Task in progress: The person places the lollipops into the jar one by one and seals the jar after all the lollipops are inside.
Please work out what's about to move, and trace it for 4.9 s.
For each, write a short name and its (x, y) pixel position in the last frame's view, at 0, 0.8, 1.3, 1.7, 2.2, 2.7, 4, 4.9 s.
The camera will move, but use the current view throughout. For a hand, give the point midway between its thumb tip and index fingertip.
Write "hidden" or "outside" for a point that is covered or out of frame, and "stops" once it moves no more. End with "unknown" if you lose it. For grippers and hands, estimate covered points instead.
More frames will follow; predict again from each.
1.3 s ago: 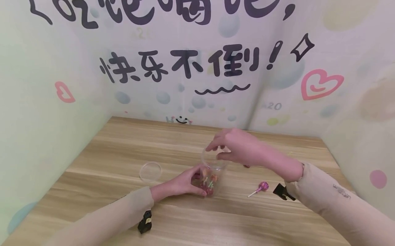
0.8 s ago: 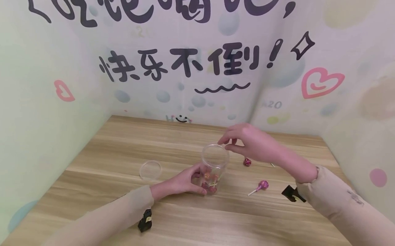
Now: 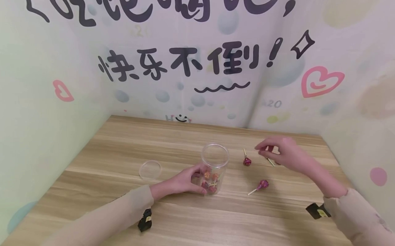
blue lollipop: hidden (281, 160) (284, 160) (286, 161) (286, 161) (284, 157) (235, 139) (215, 151)
right hand: (257, 152) (279, 152) (285, 160) (287, 162) (288, 163) (287, 159) (241, 140) (220, 152)

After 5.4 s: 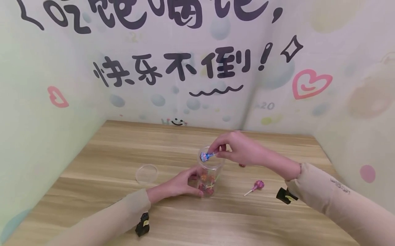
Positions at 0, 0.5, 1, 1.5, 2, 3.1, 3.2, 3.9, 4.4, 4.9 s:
blue lollipop: (206, 156) (206, 160) (206, 160) (201, 182) stops
right hand: (211, 156) (210, 158) (209, 158) (207, 157) (212, 147) (259, 139) (260, 142) (261, 157) stops

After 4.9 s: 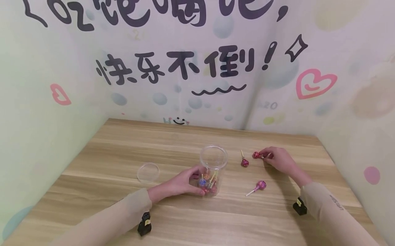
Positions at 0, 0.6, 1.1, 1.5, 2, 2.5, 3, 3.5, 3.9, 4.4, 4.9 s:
red lollipop: (257, 155) (255, 154) (249, 146) (238, 137) (217, 146) (209, 156) (207, 159) (207, 159) (207, 160) (205, 176) (205, 176)
right hand: (260, 156) (259, 155) (253, 148) (242, 138) (223, 146) (215, 154) (212, 157) (212, 157) (210, 158) (207, 155) (217, 146)

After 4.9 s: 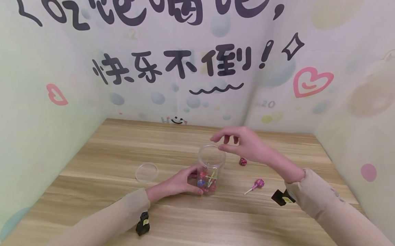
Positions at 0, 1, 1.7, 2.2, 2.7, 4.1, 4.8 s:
pink lollipop: (258, 184) (258, 184) (258, 185) (254, 180) (253, 179) (254, 178) (244, 154)
right hand: (214, 145) (253, 173) (258, 185) (253, 178) (252, 179) (258, 180) (249, 154)

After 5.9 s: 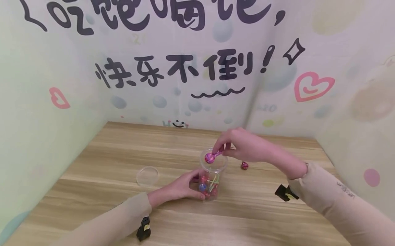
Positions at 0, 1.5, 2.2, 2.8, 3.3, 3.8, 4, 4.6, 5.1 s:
pink lollipop: (212, 157) (208, 165) (209, 184) stops
right hand: (216, 155) (210, 163) (209, 161) (218, 147) (234, 141) (240, 144) (240, 146) (243, 154) (241, 160)

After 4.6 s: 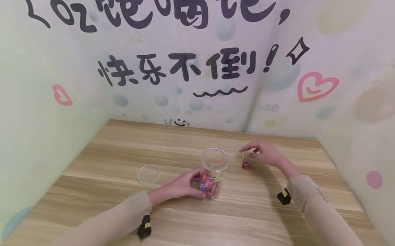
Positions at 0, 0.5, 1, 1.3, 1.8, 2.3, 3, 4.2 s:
dark red lollipop: (246, 164) (246, 164) (245, 166) (243, 165) (241, 165) (244, 161) (248, 141) (211, 156)
right hand: (244, 153) (243, 160) (244, 164) (244, 165) (244, 165) (248, 160) (252, 140) (218, 154)

